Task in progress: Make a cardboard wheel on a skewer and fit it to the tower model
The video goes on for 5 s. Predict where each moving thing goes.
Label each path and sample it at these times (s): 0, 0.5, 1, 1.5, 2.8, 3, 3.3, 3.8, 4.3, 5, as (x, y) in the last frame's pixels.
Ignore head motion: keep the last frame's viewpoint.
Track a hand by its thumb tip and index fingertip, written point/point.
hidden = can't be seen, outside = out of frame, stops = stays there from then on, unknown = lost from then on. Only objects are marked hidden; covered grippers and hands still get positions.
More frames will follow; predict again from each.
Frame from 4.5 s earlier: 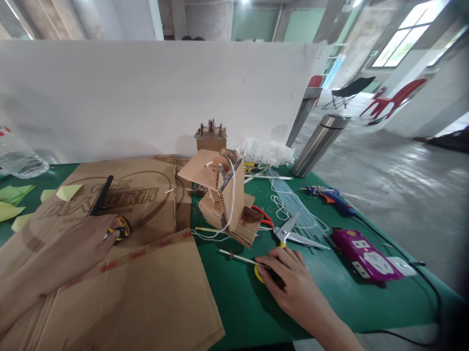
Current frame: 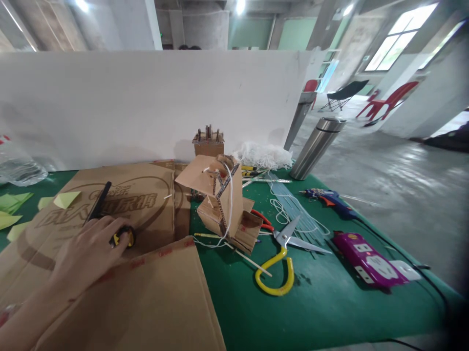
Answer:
wooden skewer with cardboard wheel: (249, 260) (249, 260) (238, 259) (258, 238) (253, 231) (258, 221) (247, 248) (245, 249) (239, 242) (241, 242)
black and yellow mouse-shaped object: (123, 237) (122, 234) (125, 238) hidden (100, 247) stops
left hand: (125, 228)/(129, 227) (129, 226)/(122, 233) (139, 233)/(133, 221) unknown

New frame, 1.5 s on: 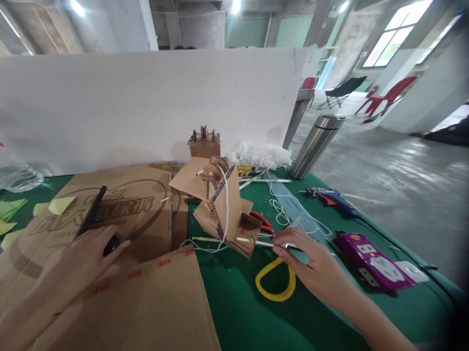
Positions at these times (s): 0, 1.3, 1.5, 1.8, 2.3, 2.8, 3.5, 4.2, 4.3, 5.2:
wooden skewer with cardboard wheel: (256, 242) (252, 234) (256, 224) (245, 254) (243, 254) (237, 247) (239, 246) (237, 247) stops
right hand: (276, 246)/(273, 250) (267, 220)/(265, 226) (271, 218)/(267, 221) (256, 240)/(252, 241) (252, 250)/(247, 231) (257, 248)/(252, 239) (254, 244)/(253, 239) (254, 239)/(253, 237) (253, 238)/(252, 235) (250, 239)/(248, 235)

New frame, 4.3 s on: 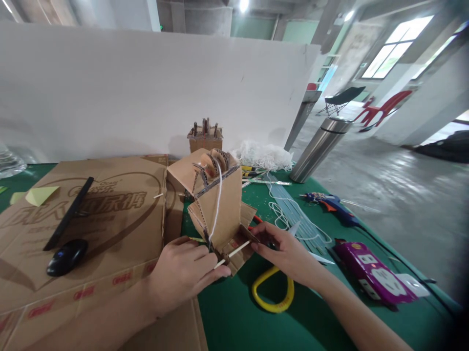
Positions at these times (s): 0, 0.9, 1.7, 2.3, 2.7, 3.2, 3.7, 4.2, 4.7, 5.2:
left hand: (230, 267)/(206, 275) (217, 265)/(210, 275) (215, 256)/(217, 260) (221, 270)/(213, 259) (209, 263)/(210, 257) (203, 269)/(211, 260) (206, 258)/(216, 253) (201, 260)/(213, 253) stops
right hand: (252, 242)/(250, 239) (248, 244)/(246, 239) (255, 242)/(249, 242) (257, 239)/(251, 245) (254, 245)/(247, 252) (252, 248)/(247, 254) (257, 242)/(252, 247) (253, 244)/(250, 246) (253, 244)/(248, 250) (253, 245)/(249, 251)

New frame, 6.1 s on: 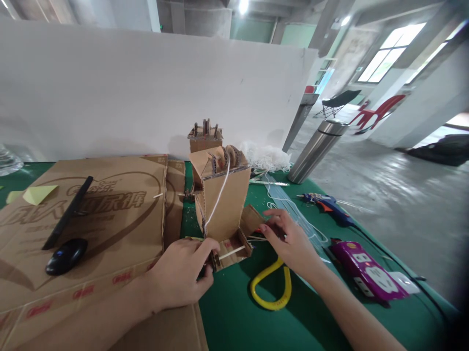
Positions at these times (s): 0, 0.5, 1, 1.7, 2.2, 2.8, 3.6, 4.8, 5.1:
wooden skewer with cardboard wheel: (231, 253) (233, 254) (232, 253) (225, 246) (232, 243) (239, 241) stops
cardboard tower model with string: (222, 202) (216, 206) (224, 205) (228, 196) (236, 192) (245, 194) (248, 195) (245, 194) (244, 195)
small notched cardboard piece: (252, 219) (259, 208) (266, 203) (266, 203) (266, 203) (266, 203) (266, 203) (279, 199) (302, 229)
left hand: (204, 265)/(216, 258) (206, 271)/(213, 269) (207, 268)/(215, 268) (202, 251)/(214, 249) (206, 247)/(215, 242) (213, 241)/(224, 235) (212, 241)/(225, 234) (216, 247)/(228, 235) (221, 250)/(229, 237)
right hand: (260, 226)/(260, 218) (269, 215)/(271, 217) (279, 205)/(285, 202) (237, 230)/(238, 210) (250, 229)/(250, 208) (260, 232)/(258, 220) (263, 240)/(257, 231) (279, 200)/(283, 196) (303, 226)/(303, 219)

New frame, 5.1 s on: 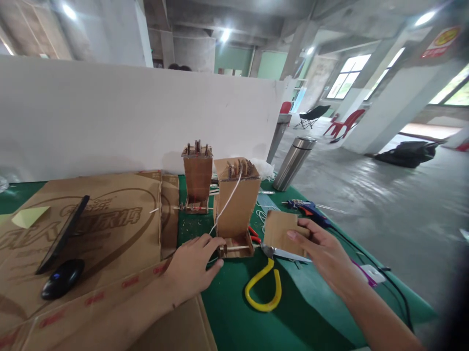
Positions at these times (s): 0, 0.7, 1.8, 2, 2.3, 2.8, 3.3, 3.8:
small notched cardboard piece: (284, 233) (275, 283) (234, 310) (233, 315) stops
yellow patterned pencil: hidden hidden (199, 246) (199, 246) (202, 250) (208, 256) (229, 259) (244, 247)
left hand: (218, 259)/(224, 246) (216, 250)/(220, 239) (220, 296)/(226, 282) (220, 299)/(226, 284) (206, 264)/(207, 262) (198, 257)/(201, 261) (202, 258)/(208, 261) (206, 264)/(206, 244)
right hand: (287, 230)/(288, 224) (282, 277)/(276, 257) (262, 248)/(256, 247) (257, 248)/(251, 250) (253, 253)/(250, 253) (242, 257)/(247, 254) (246, 253)/(245, 241) (263, 251)/(255, 250)

